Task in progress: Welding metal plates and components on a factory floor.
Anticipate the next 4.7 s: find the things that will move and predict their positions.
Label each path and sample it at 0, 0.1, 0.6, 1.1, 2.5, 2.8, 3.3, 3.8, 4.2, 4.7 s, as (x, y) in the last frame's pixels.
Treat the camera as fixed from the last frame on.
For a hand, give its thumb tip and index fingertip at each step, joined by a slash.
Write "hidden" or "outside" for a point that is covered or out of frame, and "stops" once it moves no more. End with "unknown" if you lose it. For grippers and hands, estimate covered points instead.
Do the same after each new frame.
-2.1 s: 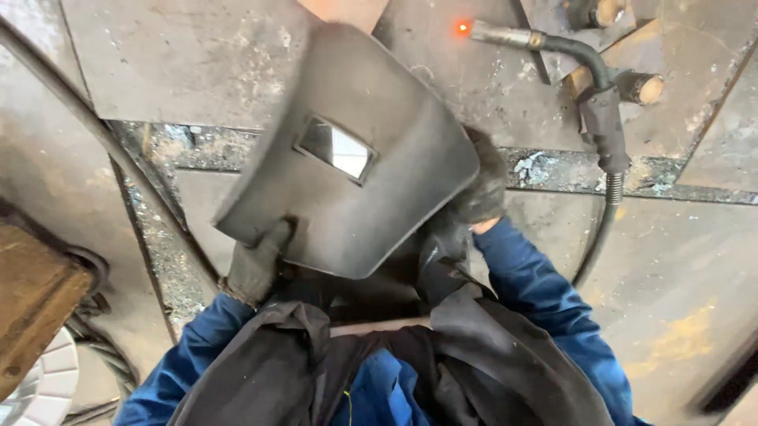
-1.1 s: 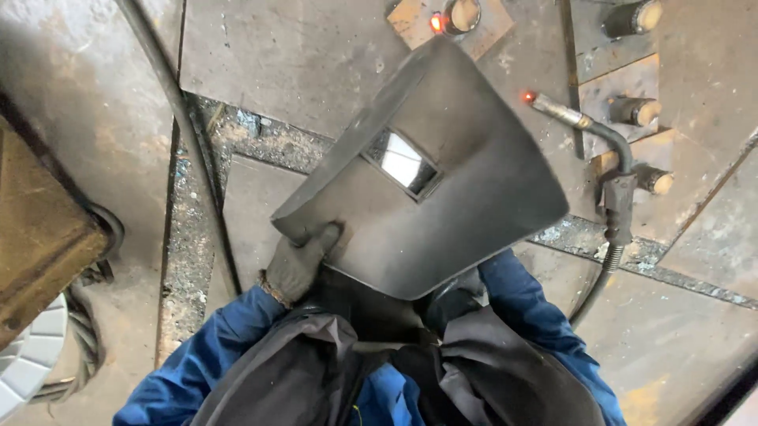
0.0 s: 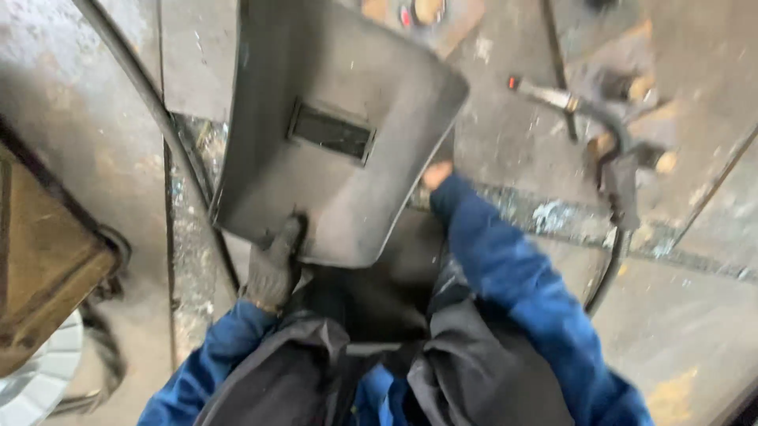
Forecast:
handheld welding shield: (332, 133) (327, 134) (333, 140) (360, 126) (249, 132) (334, 118) (202, 133) (267, 125) (293, 95) (322, 90)
flat steel chisel: hidden hidden hidden hidden (443, 129) (415, 124) (367, 116) (382, 167) (393, 207) (373, 223)
left hand: (294, 238)/(298, 217) (293, 233)/(295, 213) (288, 225)/(294, 220) (298, 223)/(299, 212) (265, 189)/(282, 193) (280, 207)/(290, 207) (222, 210)/(242, 203) (260, 223)/(269, 215) (294, 198)/(310, 198) (316, 189)/(330, 193)
right hand: (414, 147)/(410, 147) (417, 155)/(416, 152) (475, 70)/(486, 53) (476, 127)/(473, 108) (448, 132)/(454, 129) (467, 69)/(476, 53) (382, 123)/(374, 98) (385, 69)/(393, 38) (427, 201)/(425, 187) (612, 128)/(651, 109)

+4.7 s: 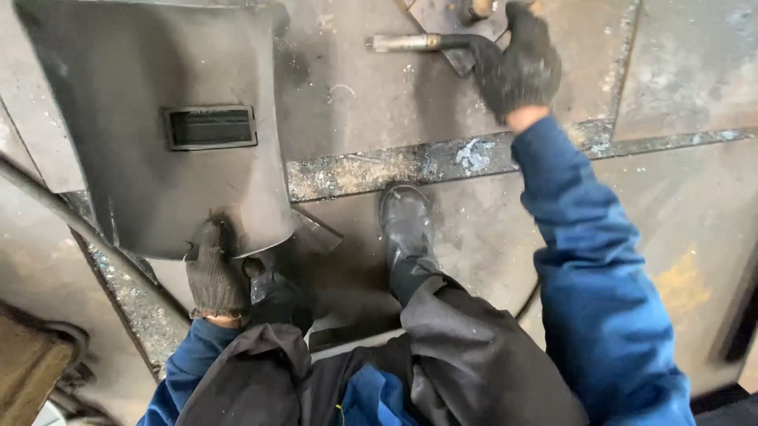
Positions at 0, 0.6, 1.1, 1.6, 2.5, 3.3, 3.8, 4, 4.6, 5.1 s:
handheld welding shield: (172, 128) (145, 135) (151, 131) (132, 140) (158, 168) (130, 163) (136, 174) (136, 177) (117, 185) (118, 164)
MIG welding torch: (464, 44) (464, 44) (464, 44) (486, 67) (494, 115) (438, 155) (447, 151) (445, 148) (443, 140) (466, 117)
square steel plate with pin: (464, 17) (433, 62) (321, 79) (295, 95) stops
left hand: (209, 221)/(236, 219) (201, 226)/(226, 220) (207, 224)/(234, 220) (188, 227)/(213, 221) (196, 234)/(230, 245) (197, 231)/(217, 233) (195, 233)/(209, 227) (196, 235)/(211, 228) (185, 232)/(205, 231) (183, 232)/(207, 232)
right hand: (480, 42)/(504, 7) (432, 61)/(456, 50) (315, 82)/(321, 69) (498, 117)/(529, 103) (502, 177)/(510, 159) (444, 222)/(443, 207) (448, 213)/(446, 194) (447, 212)/(445, 191) (451, 202)/(445, 183) (479, 154)/(470, 151)

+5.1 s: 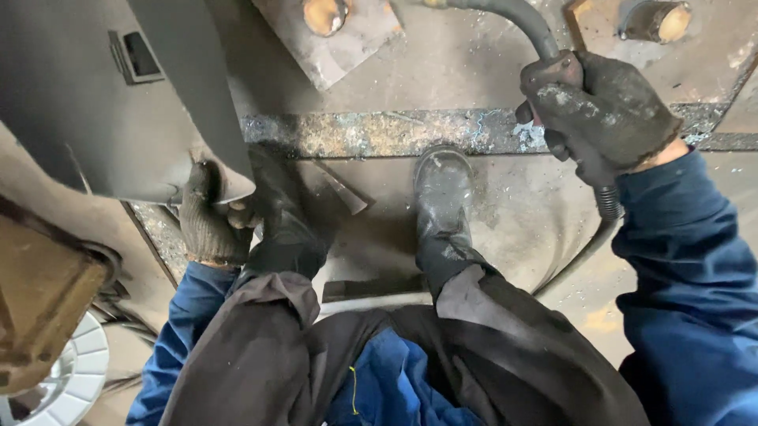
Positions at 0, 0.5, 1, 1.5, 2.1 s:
handheld welding shield: (124, 89) (130, 79) (191, 86) (340, 108) (341, 109)
MIG welding torch: (535, 33) (525, 39) (507, 46) (562, 52) (557, 53)
left hand: (198, 168)/(224, 170) (192, 169)/(228, 171) (225, 179)/(247, 177) (263, 191)/(266, 173) (265, 194)/(267, 183)
right hand: (546, 86)/(534, 84) (541, 107)/(530, 95) (526, 101)/(523, 95) (537, 79)/(529, 65) (533, 71)/(531, 57)

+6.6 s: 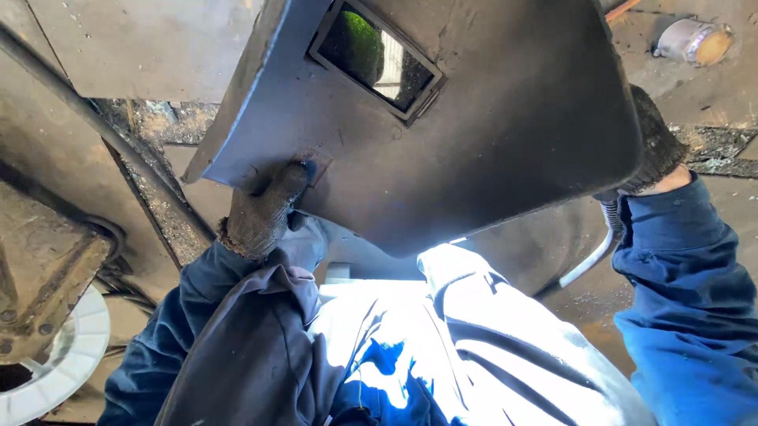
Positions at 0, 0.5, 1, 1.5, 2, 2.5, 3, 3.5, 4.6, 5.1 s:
handheld welding shield: (426, 106) (423, 105) (426, 108) (419, 104) (420, 107) (427, 101) (418, 100) (420, 98) (418, 86) (415, 87)
MIG welding torch: hidden (615, 207) (614, 202) (611, 200) (606, 201) (598, 201) (596, 196) (599, 197) hidden hidden
left hand: (301, 174)/(305, 170) (305, 166)/(314, 163) (304, 165)/(304, 161) (300, 165)/(300, 162) (303, 168)/(306, 165) (299, 167)/(307, 167) (296, 173)/(301, 164) (301, 173)/(308, 165) (302, 164)/(309, 157) (296, 163)/(308, 155)

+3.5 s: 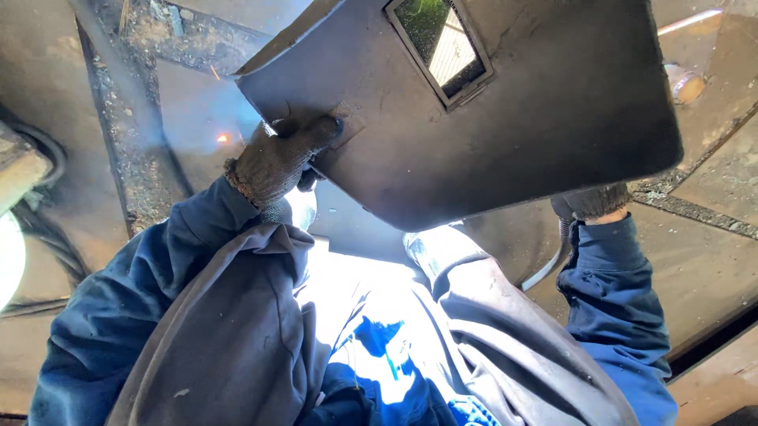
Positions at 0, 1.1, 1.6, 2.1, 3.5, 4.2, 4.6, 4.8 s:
handheld welding shield: (468, 95) (472, 83) (476, 82) (480, 77) (482, 70) (474, 72) stops
left hand: (331, 132)/(330, 127) (335, 123)/(336, 120) (336, 119)/(340, 116) (339, 120)/(344, 123) (348, 115)/(343, 137) (344, 121)/(344, 124) (345, 120)/(346, 135) (344, 119)/(350, 129)
right hand: (592, 220)/(600, 187) (576, 221)/(588, 185) (564, 226)/(577, 190) (550, 153)/(564, 113) (545, 177)/(562, 143) (538, 170)/(557, 135) (534, 168)/(562, 129) (532, 168)/(554, 130)

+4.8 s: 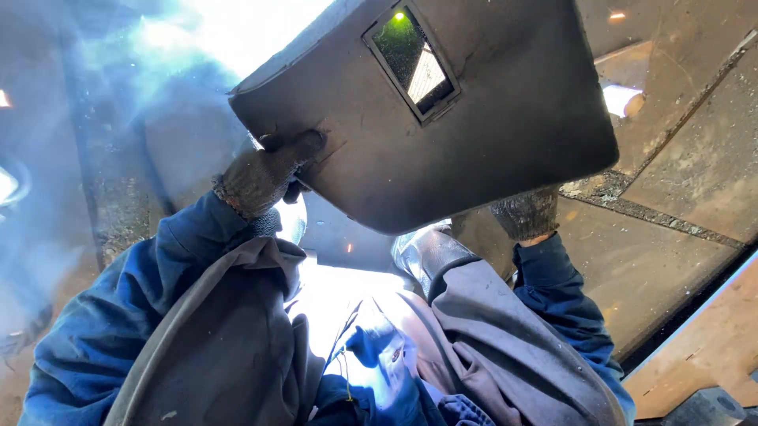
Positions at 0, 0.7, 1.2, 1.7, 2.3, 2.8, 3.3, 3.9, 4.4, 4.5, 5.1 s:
handheld welding shield: (432, 101) (432, 102) (433, 104) (431, 98) (425, 101) (425, 101) (427, 102) (426, 106) (341, 87) (322, 83) (263, 45)
MIG welding torch: hidden hidden hidden hidden hidden hidden hidden hidden (492, 180) (484, 178) (468, 157)
left hand: (316, 144)/(321, 153) (318, 145)/(316, 148) (317, 146)/(316, 148) (313, 144)/(317, 160) (310, 146)/(312, 150) (311, 143)/(317, 153) (311, 142)/(316, 151) (312, 145)/(312, 157) (294, 127)/(302, 135) (291, 123)/(299, 133) (277, 117)/(288, 132)
right hand: (486, 189)/(502, 155) (483, 194)/(501, 161) (479, 192)/(501, 160) (486, 194)/(505, 167) (476, 198)/(490, 170) (475, 201)/(491, 172) (480, 205)/(490, 179) (476, 200)/(491, 174) (484, 213)/(509, 193) (479, 218)/(504, 200) (463, 205)/(487, 188)

